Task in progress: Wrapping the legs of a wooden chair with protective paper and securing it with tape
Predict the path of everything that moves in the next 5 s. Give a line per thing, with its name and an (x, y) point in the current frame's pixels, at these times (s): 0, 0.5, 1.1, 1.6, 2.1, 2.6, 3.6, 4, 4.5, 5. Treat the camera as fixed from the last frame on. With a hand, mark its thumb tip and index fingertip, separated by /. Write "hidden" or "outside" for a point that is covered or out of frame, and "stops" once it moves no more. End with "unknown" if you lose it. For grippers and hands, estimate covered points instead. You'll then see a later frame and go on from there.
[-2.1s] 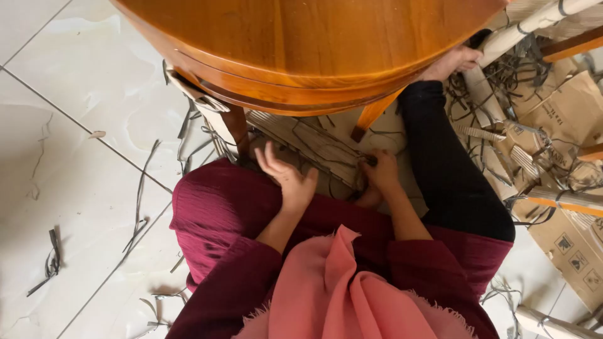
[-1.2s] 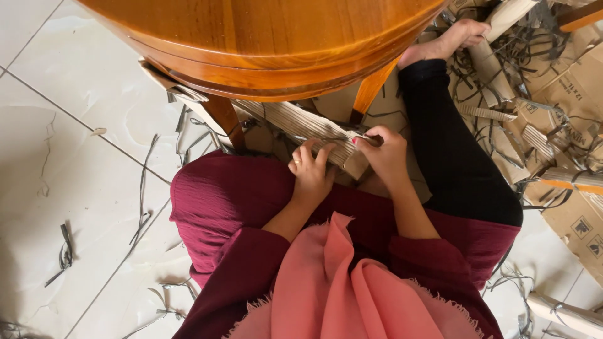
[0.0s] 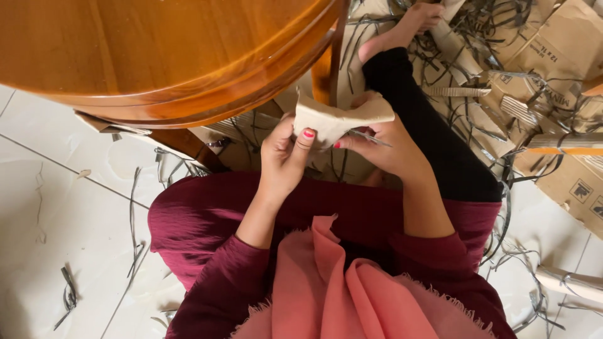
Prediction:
corrugated cardboard wrapping strip: (334, 122) (350, 89) (337, 90) (345, 79) (355, 54) (338, 61) (336, 79) stops
dark plastic tie string: (371, 138) (406, 86) (391, 80) hidden hidden hidden hidden (346, 118) (369, 111) (360, 125)
left hand: (310, 130)/(315, 127) (325, 142)/(317, 125) (316, 168)/(321, 151) (347, 112)/(365, 112) (341, 84)/(369, 63) (331, 110)/(342, 74) (317, 167)/(327, 154) (336, 152)/(331, 138) (314, 138)/(322, 139) (349, 123)/(355, 118)
right hand: (335, 141)/(348, 118) (376, 93)/(373, 94) (365, 94)/(360, 96) (360, 99)/(354, 98) (351, 74)/(354, 86) (346, 71)/(348, 67) (339, 137)/(342, 135) (361, 124)/(361, 121) (393, 117)/(389, 119) (368, 125)/(368, 125)

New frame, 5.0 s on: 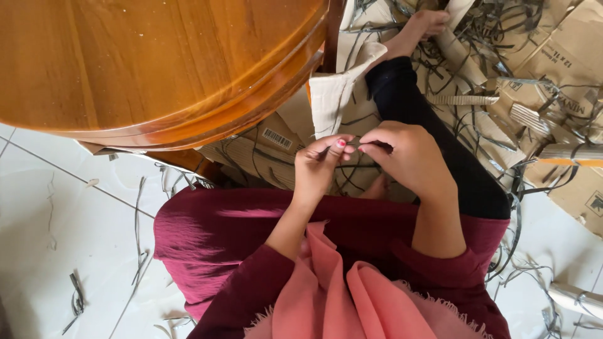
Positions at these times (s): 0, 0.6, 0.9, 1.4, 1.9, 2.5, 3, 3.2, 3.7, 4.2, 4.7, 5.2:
corrugated cardboard wrapping strip: (334, 94) (334, 94) (334, 94) (333, 96) (333, 101) (333, 100) (333, 103) (331, 106) (328, 98) (327, 82) (332, 76) (332, 76)
dark plastic tie string: (356, 143) (393, 117) (399, 82) (349, 61) (343, 67) (341, 68) (343, 62) (344, 63) (307, 107) (297, 110) (334, 95) (336, 90)
left hand: (345, 141)/(351, 136) (325, 186)/(319, 168) (313, 174)/(310, 160) (281, 119)/(273, 100) (293, 106)/(290, 111) (299, 101)/(296, 105) (292, 113)/(303, 118) (296, 119)/(304, 119) (309, 118)/(317, 120) (293, 129)/(302, 133) (333, 107)/(336, 111) (329, 96)/(338, 82)
right hand: (363, 144)/(363, 144) (440, 125)/(433, 118) (427, 93)/(420, 86) (372, 65)/(354, 57) (366, 66)/(347, 63) (365, 75)/(348, 61) (368, 91)/(360, 77) (348, 102)/(356, 76) (335, 75)/(346, 55) (310, 82)/(344, 52) (316, 96)/(337, 65) (342, 80)/(337, 100)

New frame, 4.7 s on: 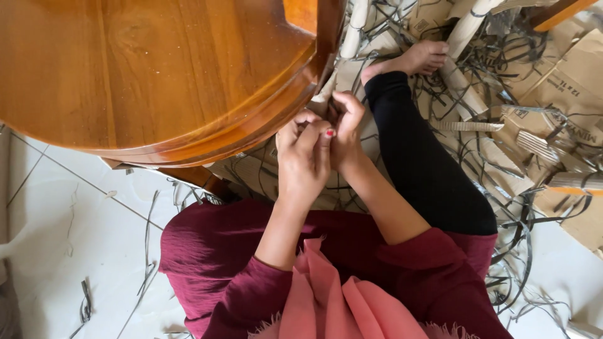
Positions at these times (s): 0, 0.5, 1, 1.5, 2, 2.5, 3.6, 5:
dark plastic tie string: (330, 118) (332, 114) (338, 119) (335, 120) (330, 124) (325, 115) (309, 113) (324, 111)
left hand: (327, 129)/(331, 133) (325, 119)/(332, 106) (334, 112)/(344, 113) (330, 113)/(339, 113) (326, 115)/(336, 115) (318, 110)/(322, 103) (305, 120)/(310, 118) (299, 120)/(295, 116)
right hand: (315, 119)/(335, 91) (339, 105)/(335, 123) (351, 112)/(356, 97) (337, 132)/(339, 121) (336, 126)/(338, 112) (337, 116)/(328, 120) (319, 119)/(312, 123) (351, 97)/(351, 104)

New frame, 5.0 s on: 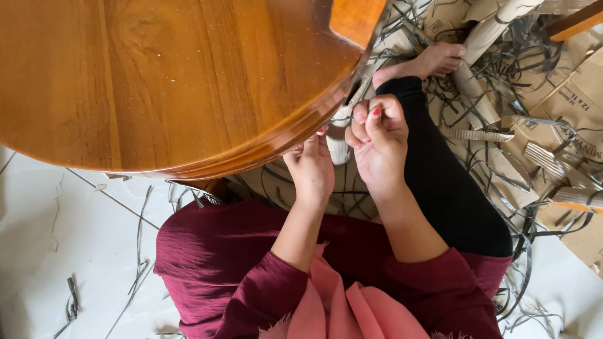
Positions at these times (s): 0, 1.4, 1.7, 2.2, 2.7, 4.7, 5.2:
left hand: (312, 125)/(307, 120) (348, 124)/(353, 124) (339, 124)/(340, 113) (321, 135)/(339, 122) (331, 151)/(321, 126) unknown
right hand: (375, 108)/(373, 115) (340, 137)/(339, 139) (353, 122)/(350, 125) (349, 121)/(348, 122) (351, 127)/(349, 125) (378, 182)/(374, 178) (348, 177)/(352, 177)

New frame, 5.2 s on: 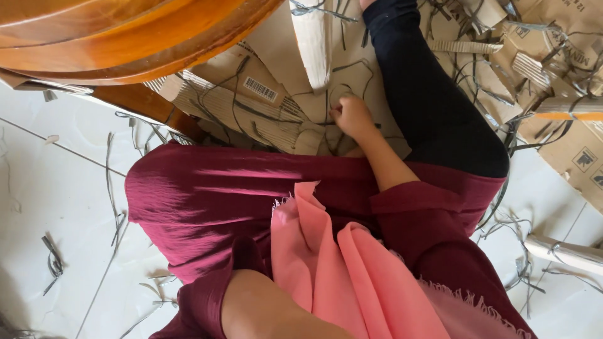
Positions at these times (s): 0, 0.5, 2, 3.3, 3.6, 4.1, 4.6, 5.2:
dark plastic tie string: (339, 90) (367, 46) (341, 45) (325, 73) (318, 82) (323, 88) (323, 77) (314, 83)
left hand: (263, 176)/(261, 190) (500, 309)/(488, 315) (260, 68)/(249, 49) (295, 86)/(301, 95) (309, 91)/(315, 100) (326, 82)/(338, 70) (322, 78)/(325, 72) (310, 69)/(309, 67)
right hand: (332, 110)/(336, 109) (379, 72)/(367, 74) (348, 32)/(344, 26) (345, 65)/(350, 68) (329, 84)/(330, 86) (333, 102)/(322, 102) (329, 80)/(327, 72) (330, 81)/(320, 85)

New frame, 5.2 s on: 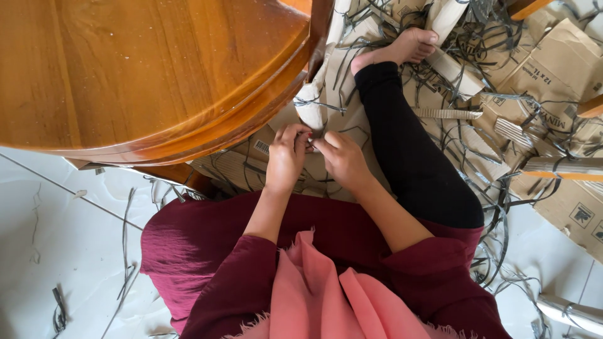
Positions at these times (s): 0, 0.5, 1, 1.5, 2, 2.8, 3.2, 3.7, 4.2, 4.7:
dark plastic tie string: (311, 142) (310, 147) (295, 141) (306, 141) (319, 133) (322, 145) (322, 146) (319, 136) stops
left hand: (308, 132)/(307, 130) (301, 144)/(308, 143) (289, 140)/(296, 142) (280, 139)/(284, 142) (316, 136)/(314, 134) (325, 136)/(318, 132) (326, 137)/(319, 130) (323, 137)/(317, 131) (321, 137)/(316, 131) (319, 140)/(314, 137)
right hand: (325, 141)/(317, 144) (317, 145)/(316, 147) (317, 150)/(317, 157) (329, 128)/(327, 136) (327, 130)/(329, 138) (326, 146)/(338, 163) (331, 143)/(329, 139) (322, 133)/(323, 132) (321, 130)/(320, 130) (322, 130)/(319, 134)

